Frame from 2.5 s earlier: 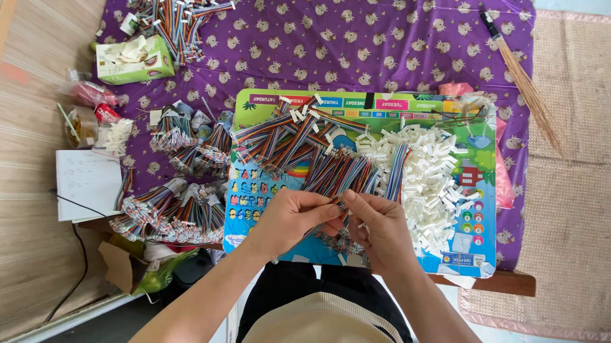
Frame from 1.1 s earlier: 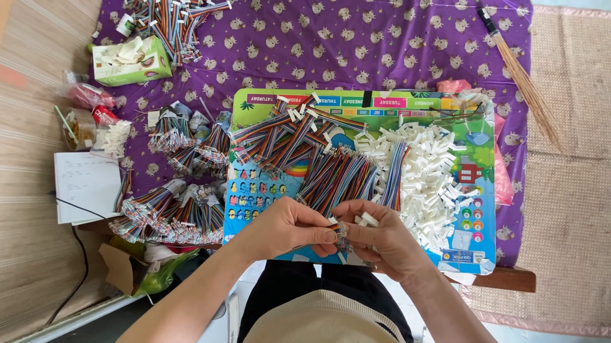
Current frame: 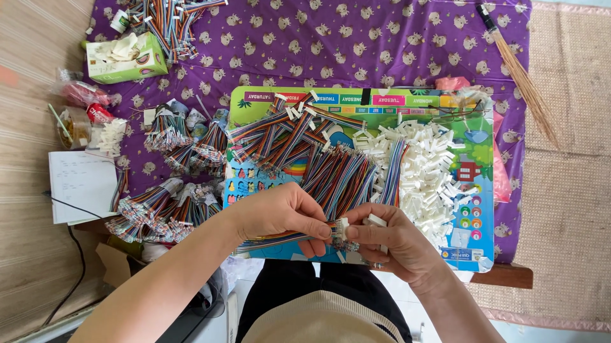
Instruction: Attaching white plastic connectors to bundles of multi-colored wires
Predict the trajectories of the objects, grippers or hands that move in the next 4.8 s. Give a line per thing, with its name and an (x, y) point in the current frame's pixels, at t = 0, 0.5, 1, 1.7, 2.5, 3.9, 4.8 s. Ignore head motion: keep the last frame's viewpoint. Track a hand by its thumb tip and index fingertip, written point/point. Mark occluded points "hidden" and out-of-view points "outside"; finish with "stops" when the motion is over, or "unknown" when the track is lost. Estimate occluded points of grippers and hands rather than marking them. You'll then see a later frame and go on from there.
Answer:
multi-colored wire ribbon: (279, 239) (280, 239) (280, 240) (280, 239) (289, 230) (315, 216) (259, 145)
handful of white plastic connectors: (376, 224) (377, 225) (374, 223) (370, 224) (366, 225) (372, 218) (361, 237)
white plastic connector: (343, 229) (342, 229) (340, 230) (336, 230) (340, 223) (345, 215) (293, 139)
left hand: (331, 237)/(331, 238) (331, 238)/(332, 243) (329, 240)/(330, 246) (328, 240)/(323, 245) (328, 228)/(319, 242) (326, 219)/(317, 233) (282, 230)/(271, 231)
right hand: (347, 237)/(342, 223) (347, 233)/(345, 224) (343, 234)/(339, 227) (337, 234)/(338, 228) (338, 226)/(340, 222) (342, 221)/(342, 213) (343, 214)/(332, 207)

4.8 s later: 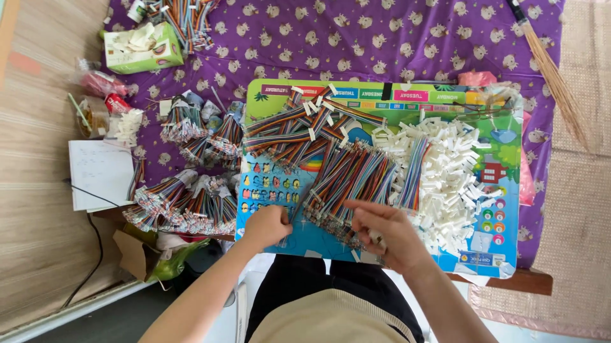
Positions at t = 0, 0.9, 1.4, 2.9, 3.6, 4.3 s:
multi-colored wire ribbon: (302, 202) (323, 186) (331, 199) (329, 252) (321, 238) (321, 241)
handful of white plastic connectors: (376, 237) (357, 241) (373, 247) (398, 216) (387, 227) (380, 249)
left hand: (295, 226)/(284, 226) (333, 189)/(342, 192) (339, 172)/(350, 174) (353, 227)/(352, 231) (357, 210)/(363, 213) (358, 223)/(363, 231)
right hand: (359, 213)/(347, 205) (328, 239)/(326, 250) (344, 254)/(333, 248) (360, 195)/(354, 226) (402, 183)/(350, 190) (366, 203)/(360, 202)

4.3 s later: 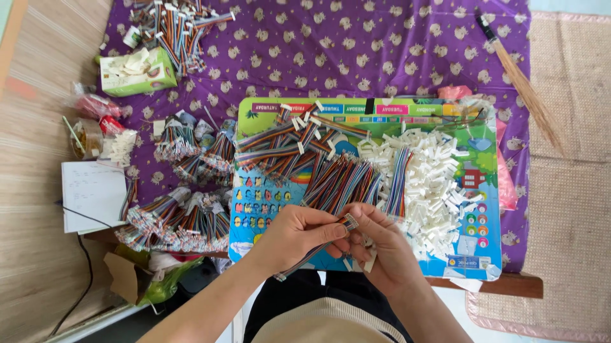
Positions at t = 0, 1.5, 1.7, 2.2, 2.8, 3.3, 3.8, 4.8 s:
multi-colored wire ribbon: (312, 251) (294, 227) (295, 228) (292, 228) (289, 229) (288, 235) (289, 239) (319, 220)
handful of white plastic connectors: (369, 257) (396, 250) (395, 251) (396, 253) (391, 256) (390, 256) (382, 232) (381, 229)
left hand: (345, 231)/(351, 239) (343, 226)/(342, 234) (344, 227)/(342, 236) (343, 229)/(341, 237) (343, 231)/(333, 238) (342, 238)/(331, 244) (345, 232)/(335, 244) (339, 227)/(324, 237)
right hand: (354, 213)/(348, 212) (360, 224)/(351, 211) (359, 224)/(349, 212) (361, 228)/(350, 213) (356, 226)/(349, 217) (352, 232)/(348, 226) (349, 228)/(348, 224) (351, 224)/(348, 218)

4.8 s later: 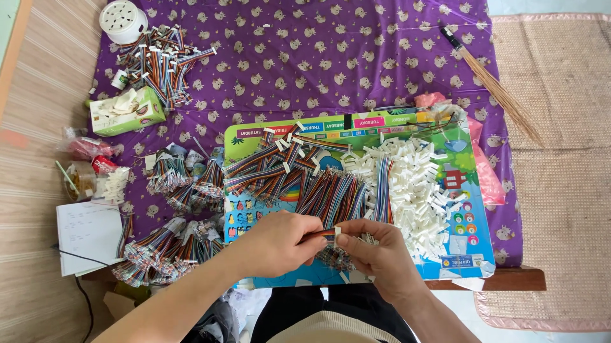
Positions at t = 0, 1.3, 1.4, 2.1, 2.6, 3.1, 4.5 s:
multi-colored wire ribbon: hidden (382, 191) (382, 191) (367, 200) (357, 182) (336, 208) (347, 225)
handful of white plastic connectors: (368, 239) hidden hidden (387, 279) (385, 269) (384, 259) (392, 236)
left hand: (326, 242)/(313, 253) (325, 230)/(319, 242) (332, 232)/(326, 244) (363, 223)/(373, 225) (363, 231)/(373, 229) (346, 202)/(357, 210) (354, 233)/(349, 246)
right hand: (338, 238)/(336, 232) (397, 228)/(396, 225) (388, 222)/(395, 221) (371, 238)/(362, 238) (359, 237)/(355, 251) (357, 250)/(357, 268) (359, 219)/(354, 220)

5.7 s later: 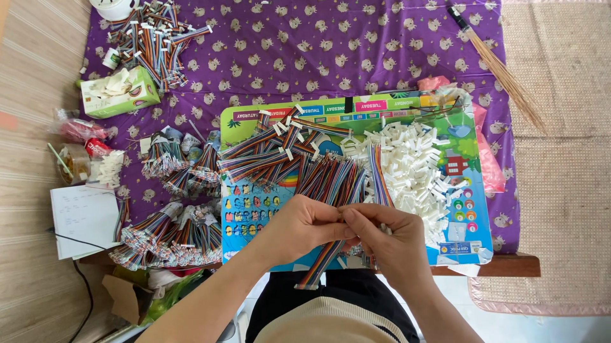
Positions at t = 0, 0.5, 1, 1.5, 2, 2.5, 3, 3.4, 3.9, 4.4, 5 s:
multi-colored wire ribbon: (325, 255) (340, 233) (339, 232) (340, 232) (328, 236) (321, 255) (323, 251) (312, 241) (302, 245) (286, 247) (286, 248)
handful of white plastic connectors: (385, 229) (375, 259) (373, 259) (374, 261) (376, 244) (363, 255) (362, 235) (359, 251) (370, 245) (382, 244) (380, 245)
white plastic connector: hidden hidden hidden hidden hidden hidden (349, 211) (343, 228) (337, 228) (345, 234) (342, 238)
left hand: (356, 230)/(359, 239) (351, 224)/(357, 226) (347, 222)/(355, 225) (345, 222)/(350, 230) (340, 225)/(347, 228) (347, 250)/(355, 253) (345, 242)/(354, 232) (338, 236)/(344, 240) (338, 242)/(341, 248) (334, 245)/(330, 254) (333, 249)/(325, 257)
right hand: (347, 214)/(340, 208) (361, 207)/(343, 206) (358, 204)/(339, 211) (355, 206)/(334, 209) (366, 226)/(346, 207) (346, 227)/(333, 207) (352, 208)/(349, 200) (341, 220)/(331, 213) (344, 238)/(335, 226) (352, 240)/(345, 229) (347, 242)/(342, 234)

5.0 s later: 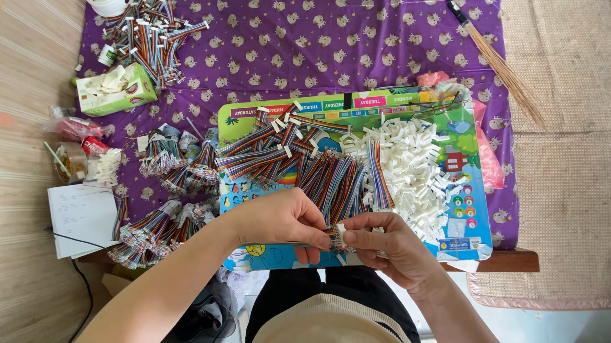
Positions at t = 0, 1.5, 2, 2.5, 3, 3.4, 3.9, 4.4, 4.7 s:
multi-colored wire ribbon: (284, 245) (283, 253) (287, 254) (287, 257) (288, 253) (289, 253) (299, 245) (305, 247) (304, 244)
white plastic connector: (341, 234) (342, 249) (339, 246) (338, 248) (337, 240) (335, 243) (344, 235) stops
left hand: (332, 246)/(323, 254) (331, 256)/(327, 265) (329, 256)/(324, 263) (329, 259)/(323, 267) (331, 249)/(326, 258) (328, 248)/(323, 260) (334, 226)/(331, 239) (337, 227)/(326, 242) (332, 239)/(326, 253)
right hand: (345, 239)/(341, 231) (344, 253)/(340, 243) (341, 249)/(337, 244) (342, 250)/(339, 244) (336, 243)/(336, 243) (336, 247)/(335, 245) (345, 240)/(344, 235) stops

